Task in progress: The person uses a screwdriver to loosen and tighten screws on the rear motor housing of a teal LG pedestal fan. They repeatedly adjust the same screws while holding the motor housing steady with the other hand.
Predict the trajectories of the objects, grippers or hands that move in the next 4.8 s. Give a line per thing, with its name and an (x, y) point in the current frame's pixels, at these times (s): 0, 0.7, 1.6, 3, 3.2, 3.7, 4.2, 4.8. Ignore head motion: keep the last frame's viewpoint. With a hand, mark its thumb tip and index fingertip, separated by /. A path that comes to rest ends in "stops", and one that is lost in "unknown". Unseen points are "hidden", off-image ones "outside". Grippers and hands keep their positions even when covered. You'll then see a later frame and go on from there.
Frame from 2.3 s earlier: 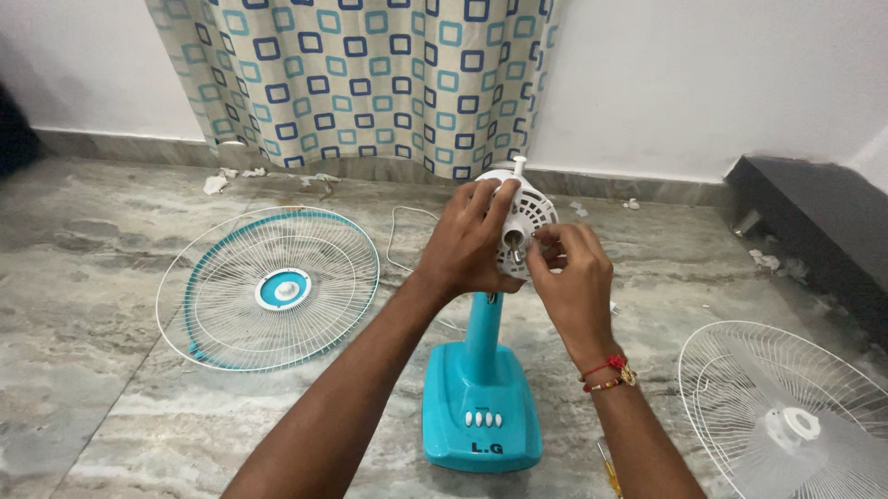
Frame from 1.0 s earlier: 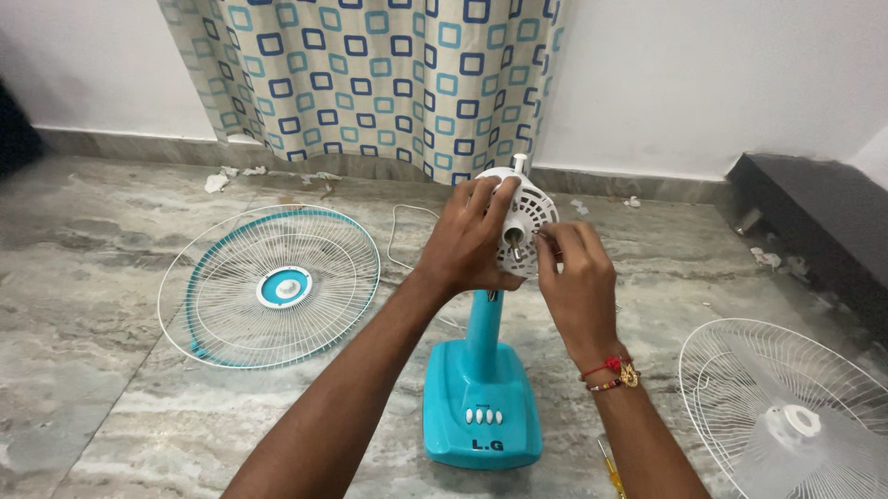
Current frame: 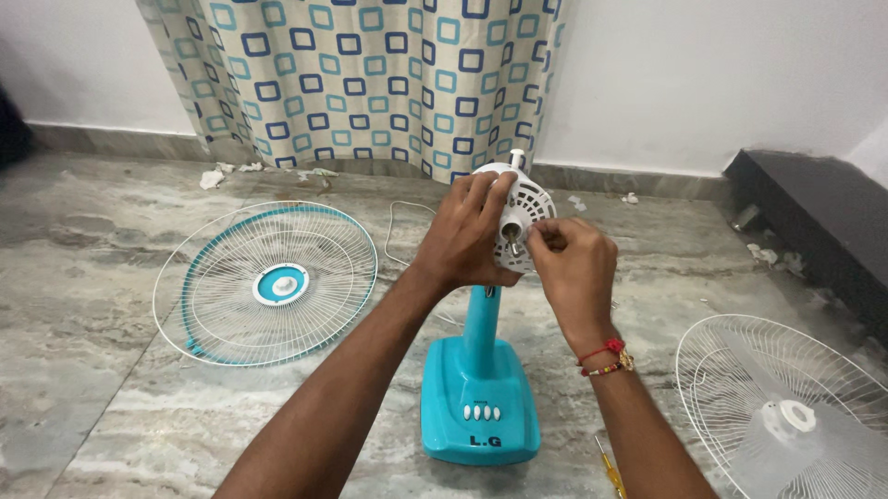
yellow-handled screwdriver: (610, 466) (610, 466) (610, 466) (610, 466) (610, 466) (623, 420) (617, 269) (607, 270)
right hand: (530, 229)/(536, 226) (530, 227)/(535, 226) (532, 236)/(534, 228) (622, 351)/(624, 344) (613, 436)/(621, 430) (604, 416)/(611, 408) (577, 279)/(579, 261) (569, 274)/(574, 260)

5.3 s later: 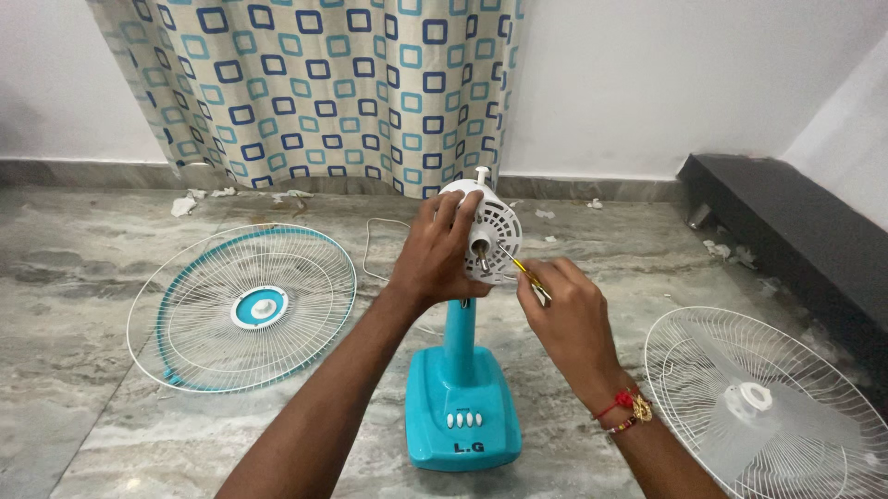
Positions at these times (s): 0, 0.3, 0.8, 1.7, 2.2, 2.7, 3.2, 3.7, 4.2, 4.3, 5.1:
right hand: (520, 280)/(524, 266) (522, 278)/(525, 265) (518, 270)/(524, 267) (521, 258)/(524, 259) (513, 267)/(528, 272) (522, 259)/(520, 274) (509, 262)/(519, 276) (513, 265)/(523, 276) (518, 263)/(528, 275) stops

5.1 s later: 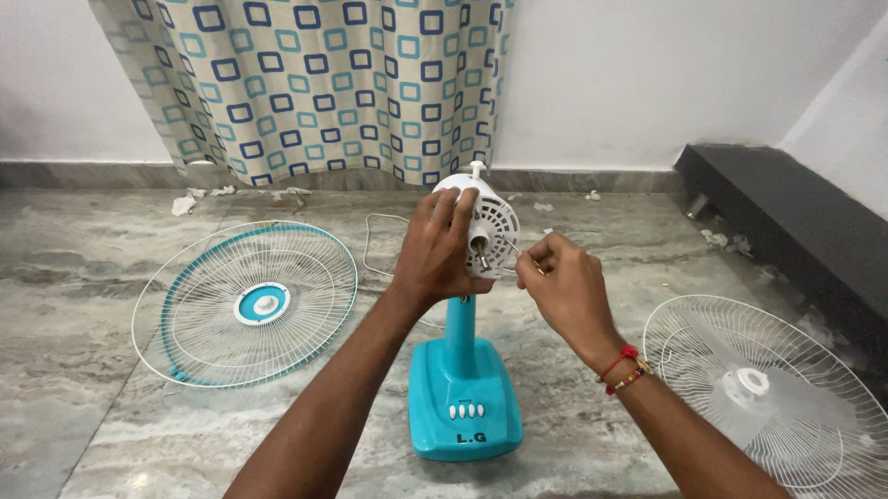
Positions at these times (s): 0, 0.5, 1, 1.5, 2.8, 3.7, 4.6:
yellow-handled screwdriver: (530, 262) (530, 264) (527, 268) (527, 267) (519, 263) hidden outside
right hand: (522, 256)/(531, 266) (516, 252)/(527, 265) (513, 255)/(526, 265) (513, 256)/(526, 263) (506, 256)/(510, 238) (504, 246)/(513, 242) (643, 446)/(646, 466)

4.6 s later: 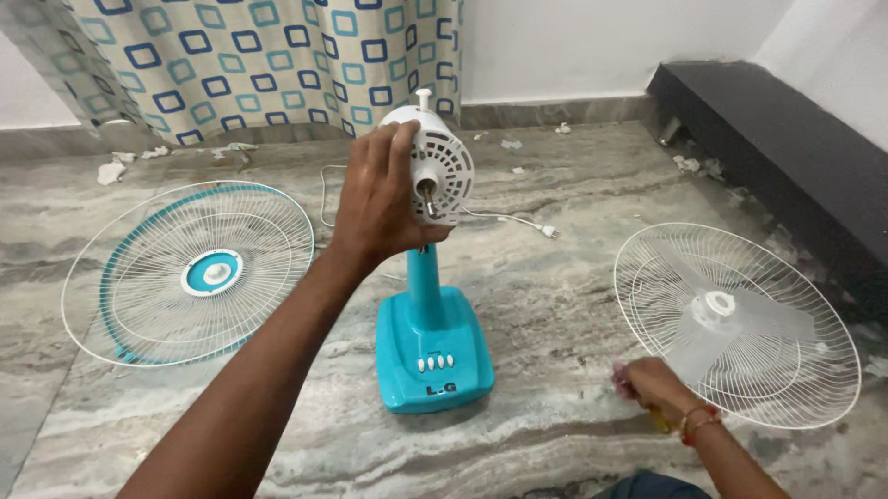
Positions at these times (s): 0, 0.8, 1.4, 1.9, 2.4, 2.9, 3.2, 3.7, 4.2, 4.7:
yellow-handled screwdriver: (656, 416) (606, 410) (587, 368) (594, 394) hidden hidden hidden hidden hidden hidden
small metal screw: hidden hidden hidden hidden hidden (514, 303) (478, 210) (459, 190) (452, 168) (444, 166)
right hand: (612, 368)/(615, 387) (603, 420)/(606, 420) (576, 381)/(578, 377) (589, 388)/(590, 374) (559, 386)/(558, 383) (522, 303)/(517, 300) (491, 214)/(489, 208) (465, 189)/(466, 180) (454, 176)/(455, 167) (446, 170)/(450, 164)

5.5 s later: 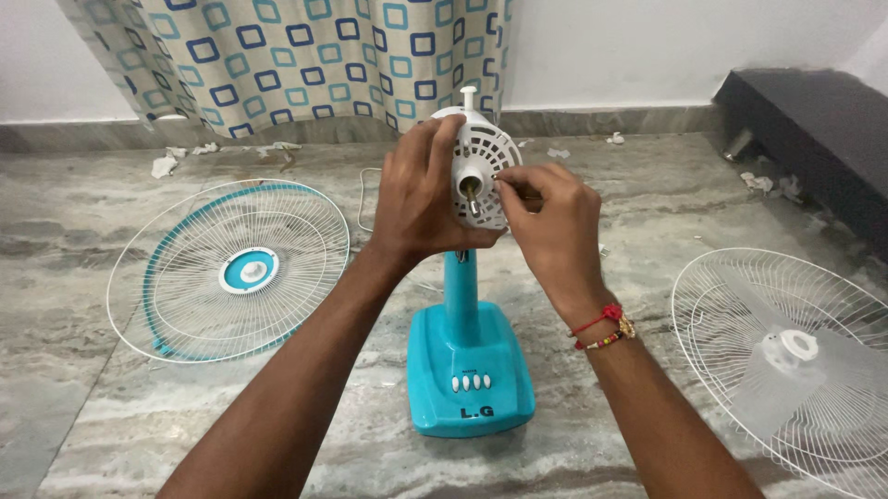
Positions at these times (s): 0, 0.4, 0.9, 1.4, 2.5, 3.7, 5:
right hand: (498, 184)/(502, 174) (497, 186)/(499, 176) (497, 190)/(497, 181) (491, 184)/(498, 183) (493, 176)/(501, 173) (500, 177)/(502, 178) (642, 442)/(648, 433)

